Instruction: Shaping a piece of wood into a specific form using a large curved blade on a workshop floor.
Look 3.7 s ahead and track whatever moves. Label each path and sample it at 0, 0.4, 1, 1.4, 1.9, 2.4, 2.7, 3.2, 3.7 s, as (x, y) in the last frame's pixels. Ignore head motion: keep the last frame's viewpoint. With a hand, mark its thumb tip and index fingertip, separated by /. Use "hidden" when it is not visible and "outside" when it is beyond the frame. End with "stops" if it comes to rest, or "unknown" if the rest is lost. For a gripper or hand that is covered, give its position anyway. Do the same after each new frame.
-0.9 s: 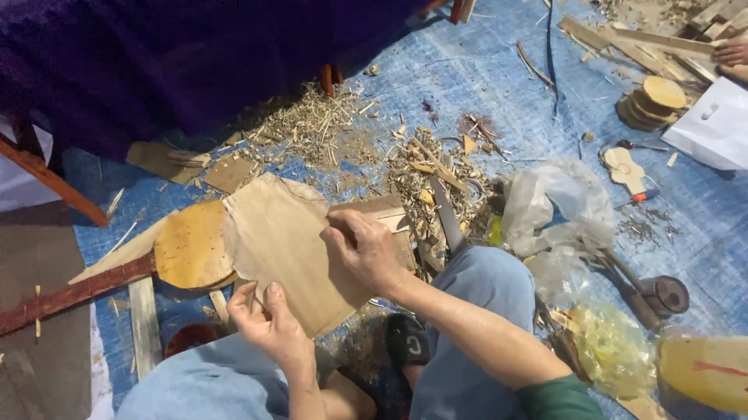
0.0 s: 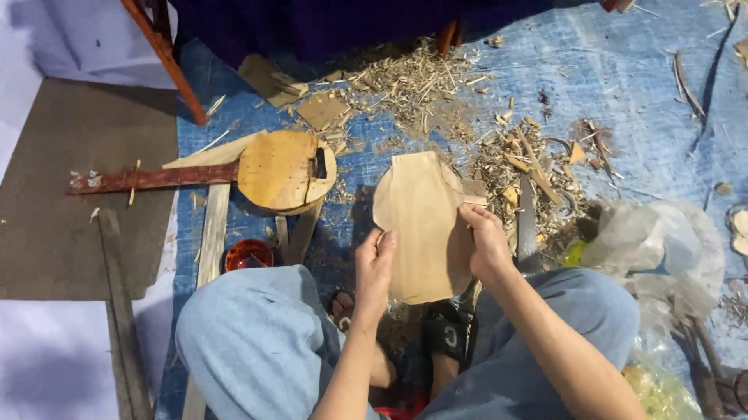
thin curved-edge wooden board: (423, 228) (423, 224) (422, 224) (418, 225) (419, 229) (413, 225) (408, 224) (387, 207) (393, 202)
left hand: (391, 234)/(396, 234) (378, 229)/(392, 245) (377, 229)/(386, 247) (383, 227)/(380, 227) (399, 229)/(400, 239) (374, 227)/(387, 238) (366, 224)/(381, 240) (320, 221)/(356, 217) (342, 223)/(363, 213)
right hand: (467, 206)/(464, 209) (467, 208)/(465, 210) (468, 203)/(460, 210) (458, 200)/(454, 211) (458, 201)/(454, 211) (451, 204)/(453, 214) (465, 200)/(453, 208) (428, 222)/(427, 208) (434, 221)/(433, 207)

